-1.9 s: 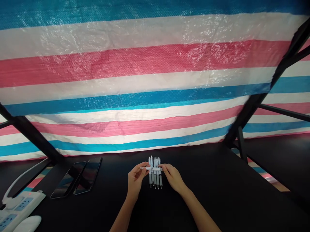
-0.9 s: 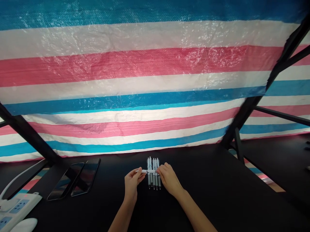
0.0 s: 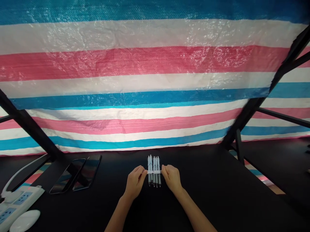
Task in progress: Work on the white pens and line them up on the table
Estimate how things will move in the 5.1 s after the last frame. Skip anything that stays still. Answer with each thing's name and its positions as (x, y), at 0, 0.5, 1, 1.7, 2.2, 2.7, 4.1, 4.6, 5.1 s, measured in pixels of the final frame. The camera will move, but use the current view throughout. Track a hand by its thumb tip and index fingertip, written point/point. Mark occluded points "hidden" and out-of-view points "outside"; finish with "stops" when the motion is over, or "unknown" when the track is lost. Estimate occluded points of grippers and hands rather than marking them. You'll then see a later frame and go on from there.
white pen with grey grip: (155, 172) (155, 170) (155, 170) (152, 167) (151, 168) (146, 165) (149, 166) (152, 167) (153, 167)
left hand: (146, 169)/(144, 179) (145, 167)/(140, 177) (145, 167)/(141, 178) (146, 166)/(146, 163) (143, 164)/(141, 175) (135, 161)/(135, 172) (139, 162)/(138, 174) (143, 164)/(141, 173) (144, 165)/(144, 172)
right hand: (163, 165)/(166, 177) (165, 161)/(163, 166) (162, 164)/(156, 163) (161, 168)/(158, 166) (162, 167)/(160, 168) (166, 164)/(164, 165) (166, 164)/(164, 165) (164, 166)/(161, 166) (162, 167)/(159, 167)

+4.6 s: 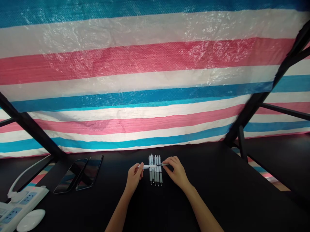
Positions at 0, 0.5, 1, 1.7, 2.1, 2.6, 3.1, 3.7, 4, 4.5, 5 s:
white pen with grey grip: (153, 166) (154, 166) (154, 166) (154, 166) (154, 166) (154, 166) (153, 166) (153, 166) (153, 166) (145, 167) (145, 173)
left hand: (143, 163)/(142, 172) (145, 164)/(145, 171) (147, 167)/(147, 166) (147, 167)/(147, 164) (147, 167)/(147, 165) (146, 166)/(146, 165) (146, 165)/(146, 165) (145, 165)/(145, 164) (145, 165)/(145, 165) (140, 160)/(142, 159) (142, 162)/(139, 153)
right hand: (165, 165)/(162, 165) (163, 166)/(160, 166) (163, 165)/(160, 164) (163, 165)/(161, 162) (163, 165)/(162, 166) (164, 164)/(164, 167) (165, 163)/(163, 163) (165, 163)/(164, 165) (164, 164)/(165, 169) (153, 175)/(157, 179) (163, 163)/(163, 170)

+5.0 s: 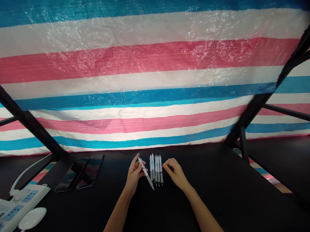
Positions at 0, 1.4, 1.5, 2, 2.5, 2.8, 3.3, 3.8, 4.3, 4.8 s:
white pen with grey grip: (146, 173) (144, 177) (144, 177) (133, 174) (133, 171) (135, 166) stops
white pen with grey grip: (151, 169) (151, 169) (151, 169) (151, 169) (151, 169) (151, 169) (146, 168) (145, 164) (147, 165) (153, 168)
left hand: (143, 162)/(140, 152) (143, 162)/(144, 156) (143, 162)/(143, 156) (136, 161)/(131, 158) (134, 163)/(133, 159) (145, 166)/(145, 163) (148, 171)/(150, 168) (147, 166)/(147, 165) (151, 168)/(147, 170) (144, 166)/(145, 167)
right hand: (164, 163)/(164, 170) (165, 161)/(164, 168) (166, 161)/(164, 168) (164, 164)/(164, 171) (163, 165)/(163, 171) (162, 165)/(163, 171) (163, 165)/(163, 171) (161, 166)/(161, 171) (158, 168)/(154, 168) (159, 167)/(157, 173)

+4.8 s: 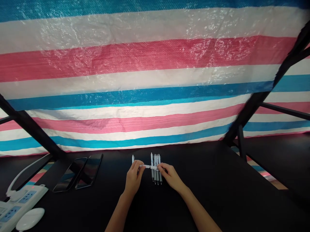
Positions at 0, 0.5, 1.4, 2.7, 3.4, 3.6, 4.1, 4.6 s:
white pen with grey grip: (133, 163) (133, 163) (135, 162) (138, 164) (139, 166) (137, 159) stops
white pen with grey grip: (152, 167) (148, 170) (147, 164) (164, 153) (158, 156) (155, 162) stops
white pen with grey grip: (153, 168) (153, 168) (160, 166) stops
white pen with grey grip: (155, 169) (155, 169) (163, 167) stops
white pen with grey grip: (157, 169) (157, 169) (166, 167) stops
white pen with grey grip: (160, 169) (160, 169) (167, 164) (168, 167) stops
left hand: (143, 165)/(144, 166) (139, 163)/(136, 174) (134, 160)/(137, 166) (138, 165)/(139, 164) (140, 161)/(138, 155) (141, 163)/(143, 156) (141, 161)/(143, 169) (139, 160)/(140, 172)
right hand: (158, 166)/(156, 171) (154, 169)/(150, 171) (161, 176)/(156, 167) (169, 156)/(167, 159) (166, 159)/(163, 160) (163, 163)/(160, 165) (162, 164)/(159, 164) (161, 165)/(159, 164)

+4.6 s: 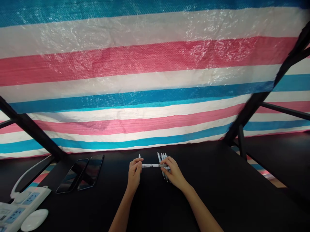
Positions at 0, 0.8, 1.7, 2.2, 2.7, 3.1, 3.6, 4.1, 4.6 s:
white pen with grey grip: (155, 166) (155, 165) (149, 163) (150, 162) (152, 163) (154, 165) stops
left hand: (140, 161)/(141, 173) (140, 163)/(142, 173) (131, 159)/(133, 172) (132, 160)/(134, 172) (137, 161)/(138, 172) (140, 163)/(141, 173) stops
right hand: (162, 166)/(160, 165) (163, 164)/(160, 164) (168, 161)/(165, 161) (168, 160)/(166, 160) (165, 163)/(163, 162) (163, 164)/(160, 164) (164, 165)/(163, 161) (166, 163)/(166, 164) (167, 162)/(167, 169)

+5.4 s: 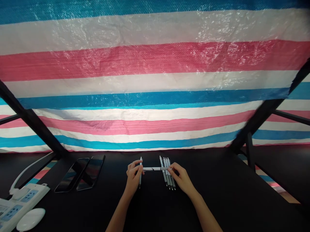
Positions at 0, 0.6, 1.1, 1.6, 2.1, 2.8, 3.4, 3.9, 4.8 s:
white pen with grey grip: (157, 169) (157, 169) (158, 170) (153, 171) (147, 170) (147, 175) (145, 174) (146, 175) (142, 172)
left hand: (142, 165)/(143, 175) (143, 166)/(145, 174) (143, 166)/(145, 172) (140, 163)/(141, 167) (145, 165)/(137, 155) (145, 167)/(140, 155) (144, 166)/(140, 154) (145, 167)/(140, 155) (141, 166)/(140, 168)
right hand: (169, 168)/(169, 173) (170, 166)/(173, 176) (170, 165)/(176, 177) (166, 165)/(167, 178) (156, 178)/(156, 188) (176, 160)/(173, 169) (180, 158)/(176, 166) stops

